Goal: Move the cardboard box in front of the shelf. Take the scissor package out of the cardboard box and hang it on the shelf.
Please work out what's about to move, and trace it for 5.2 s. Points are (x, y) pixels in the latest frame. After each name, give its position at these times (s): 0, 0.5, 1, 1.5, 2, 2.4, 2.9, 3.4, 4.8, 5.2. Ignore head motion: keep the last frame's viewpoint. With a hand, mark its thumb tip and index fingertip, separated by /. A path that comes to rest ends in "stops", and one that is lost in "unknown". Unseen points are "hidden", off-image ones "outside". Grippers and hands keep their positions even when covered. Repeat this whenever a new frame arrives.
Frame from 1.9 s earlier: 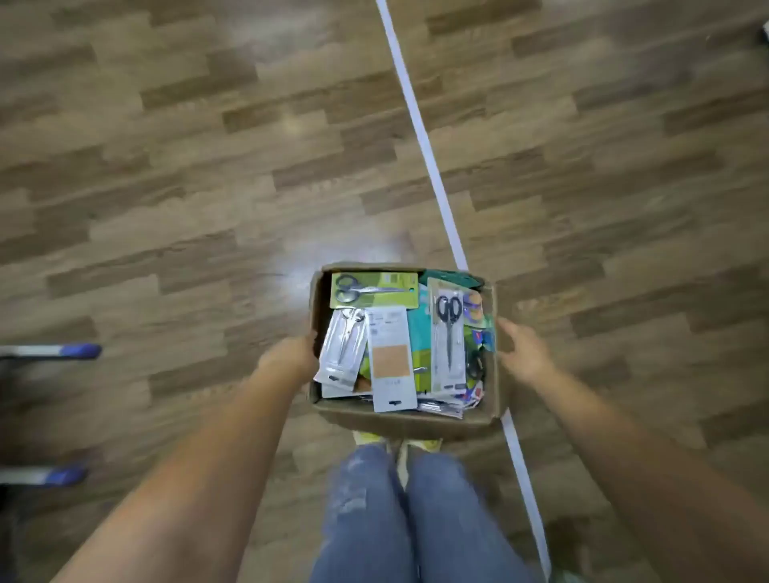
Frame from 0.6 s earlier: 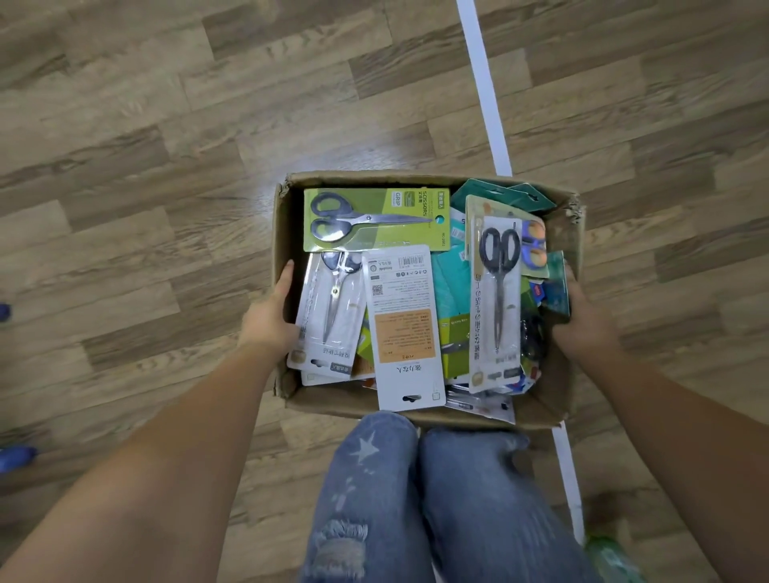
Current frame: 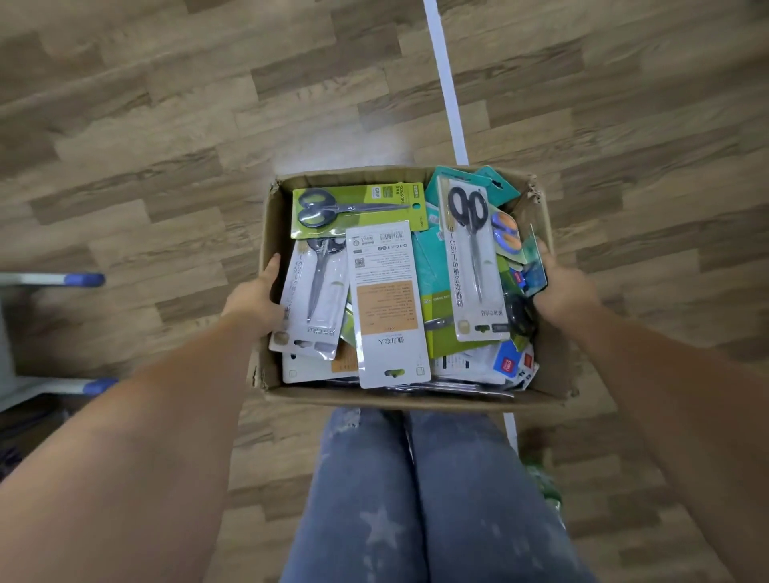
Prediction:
open cardboard box: (411, 288) (452, 85) outside outside hidden hidden hidden outside outside outside
white package of black scissors: (473, 258) (473, 258) (473, 258) (473, 258) (473, 258) (473, 258) (473, 258) (473, 258) outside outside
white scissors package with orange back label: (388, 304) (388, 304) (388, 304) (388, 304) (388, 304) (388, 304) (388, 304) (388, 304) outside outside
left hand: (270, 312)/(275, 252) (195, 160)/(171, 31) outside unknown
right hand: (538, 291)/(537, 236) (721, 48)/outside outside outside unknown

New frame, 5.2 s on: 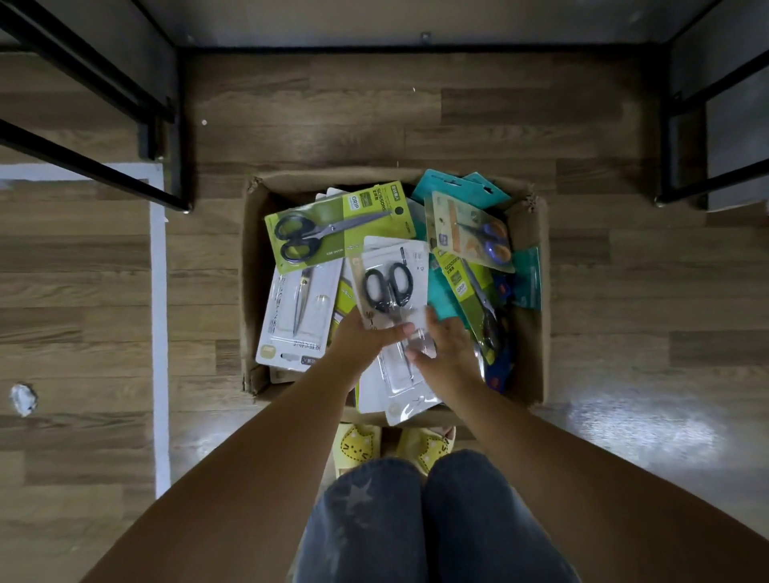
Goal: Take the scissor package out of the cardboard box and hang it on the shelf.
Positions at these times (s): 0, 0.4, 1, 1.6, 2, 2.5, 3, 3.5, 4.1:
white package of black scissors: (396, 331) (371, 323) (164, 394) hidden hidden hidden hidden hidden hidden
white scissors package with orange back label: (382, 331) (374, 317) (167, 349) hidden hidden hidden hidden hidden hidden
left hand: (411, 329)/(399, 312) (381, 325)/(374, 303) (197, 413)/(147, 327) unknown
right hand: (408, 342)/(428, 298) (430, 345)/(426, 307) (559, 391)/(530, 358) unknown

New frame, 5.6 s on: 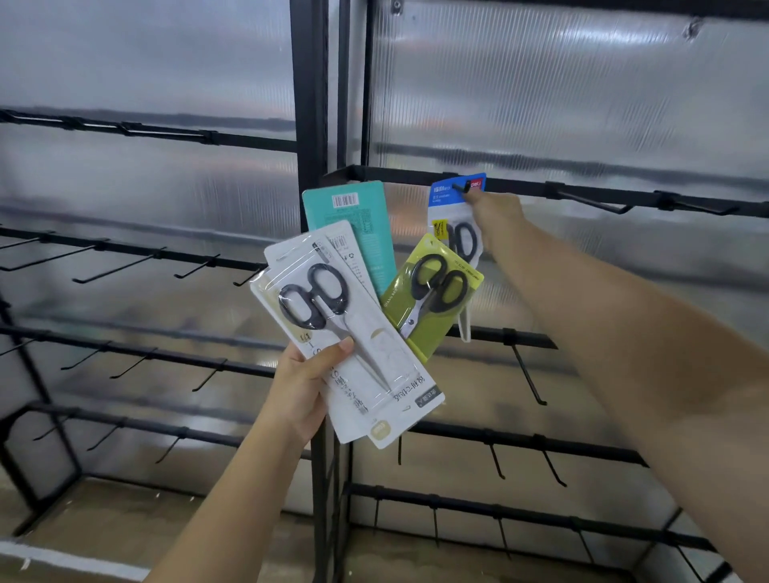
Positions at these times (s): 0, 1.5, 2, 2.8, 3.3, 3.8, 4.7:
lime green scissors package: (429, 297) (477, 306) (488, 323) (501, 323) (628, 309) (652, 289) (570, 226)
teal scissors package: (357, 232) (388, 239) (382, 249) (431, 256) (492, 280) (537, 282) (544, 289)
white package of black scissors: (346, 341) (376, 344) (367, 345) (409, 352) (459, 352) (504, 355) (497, 359)
white scissors package with orange back label: (339, 327) (373, 334) (359, 329) (400, 340) (454, 343) (501, 344) (489, 350)
left hand: (357, 347)/(355, 327) (384, 337)/(385, 316) (372, 328)/(367, 318) (426, 340)/(419, 319) (470, 341)/(466, 327) (519, 339)/(504, 328) (506, 352)/(501, 339)
right hand: (457, 190)/(464, 205) (470, 338)/(470, 328) (510, 326)/(498, 311) (571, 319)/(561, 294) (676, 373)/(706, 349) (684, 344)/(703, 327) (526, 327)/(526, 309)

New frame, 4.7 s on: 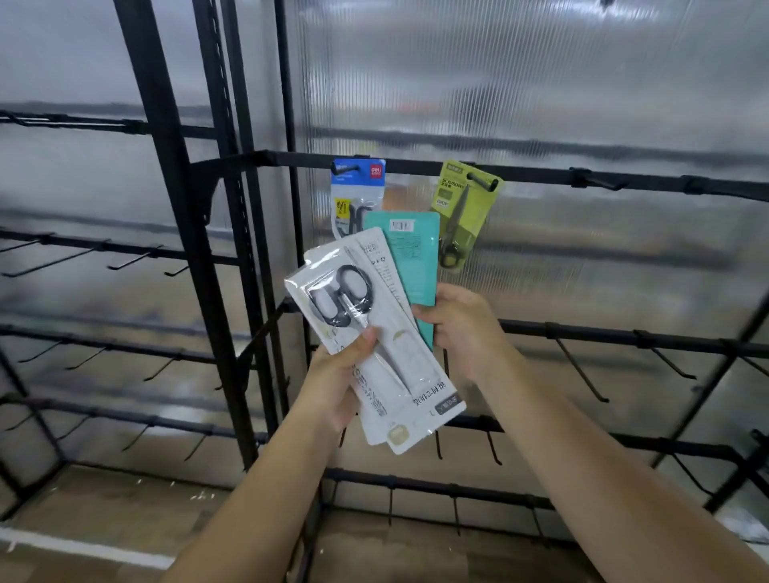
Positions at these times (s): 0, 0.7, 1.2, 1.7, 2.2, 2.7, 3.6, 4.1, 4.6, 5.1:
teal scissors package: (408, 270) (411, 319) (441, 313) (596, 312) (631, 248) (610, 248) (584, 227) stops
white package of black scissors: (374, 341) (363, 353) (371, 346) (494, 347) (536, 309) (517, 306) (473, 332) (431, 334) (463, 326) (577, 358)
white scissors package with orange back label: (367, 333) (362, 340) (369, 332) (483, 331) (523, 293) (502, 293) (385, 314) (335, 299) (345, 331) (433, 344)
left hand: (378, 335)/(384, 322) (376, 343)/(384, 330) (384, 340)/(383, 324) (507, 341)/(503, 327) (543, 298)/(539, 283) (519, 299)/(510, 286) (395, 283)/(399, 284) (362, 323)/(352, 294) (353, 337)/(353, 311) (431, 358)/(436, 326)
right hand: (407, 309)/(405, 291) (443, 310)/(420, 297) (440, 317)/(444, 276) (606, 305)/(614, 276) (656, 233)/(664, 192) (633, 239)/(645, 199) (496, 370)/(492, 342) (476, 314)/(499, 285) (487, 334)/(494, 318) (608, 358)/(628, 337)

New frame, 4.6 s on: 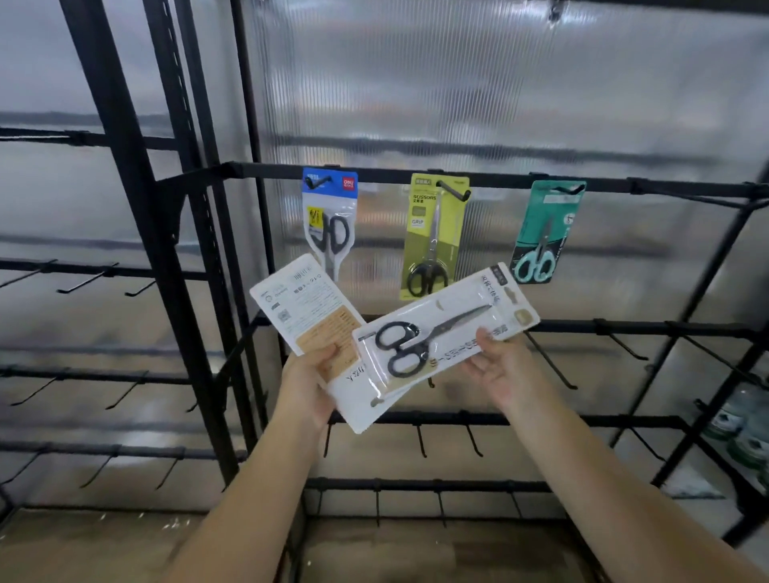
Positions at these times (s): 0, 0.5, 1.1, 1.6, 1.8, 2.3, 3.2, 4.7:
white package of black scissors: (445, 331) (558, 357) (725, 330) (737, 299) (720, 296) (708, 295) (615, 254) (615, 254)
white scissors package with orange back label: (329, 343) (418, 351) (490, 335) (549, 331) (547, 330) (535, 330) (597, 353) (729, 283)
left hand: (338, 348)/(335, 322) (415, 363)/(417, 331) (493, 345)/(492, 323) (566, 344)/(560, 321) (569, 346)/(558, 324) (558, 349)/(550, 325) (582, 350)/(610, 345) (713, 348)/(736, 336)
right hand: (467, 336)/(472, 320) (578, 351)/(593, 330) outside outside outside outside (684, 335)/(634, 325) outside

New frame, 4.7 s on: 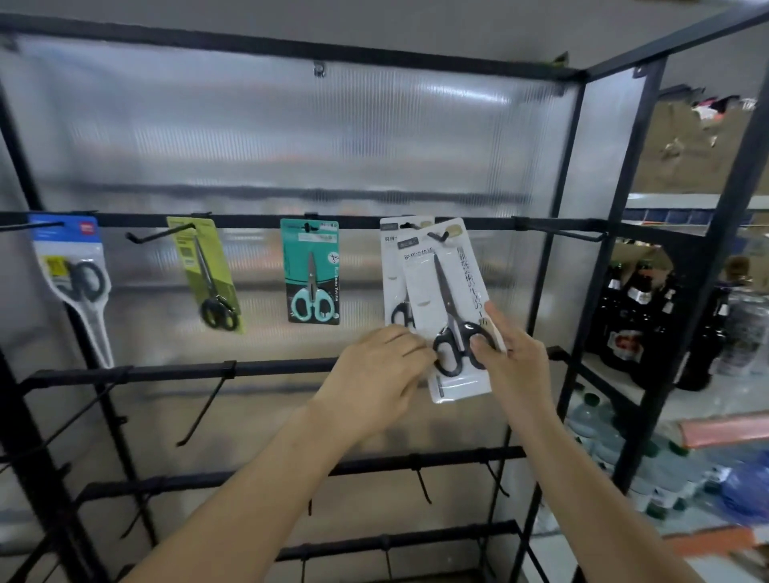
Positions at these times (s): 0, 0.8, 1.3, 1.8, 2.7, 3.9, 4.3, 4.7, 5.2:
white scissors package with orange back label: (448, 310) (400, 316) stops
left hand: (406, 378)/(423, 364) (299, 508)/(308, 491) outside outside outside outside outside outside outside
right hand: (473, 339)/(485, 297) (356, 483)/(353, 473) outside outside outside outside outside outside (309, 534)/(315, 544)

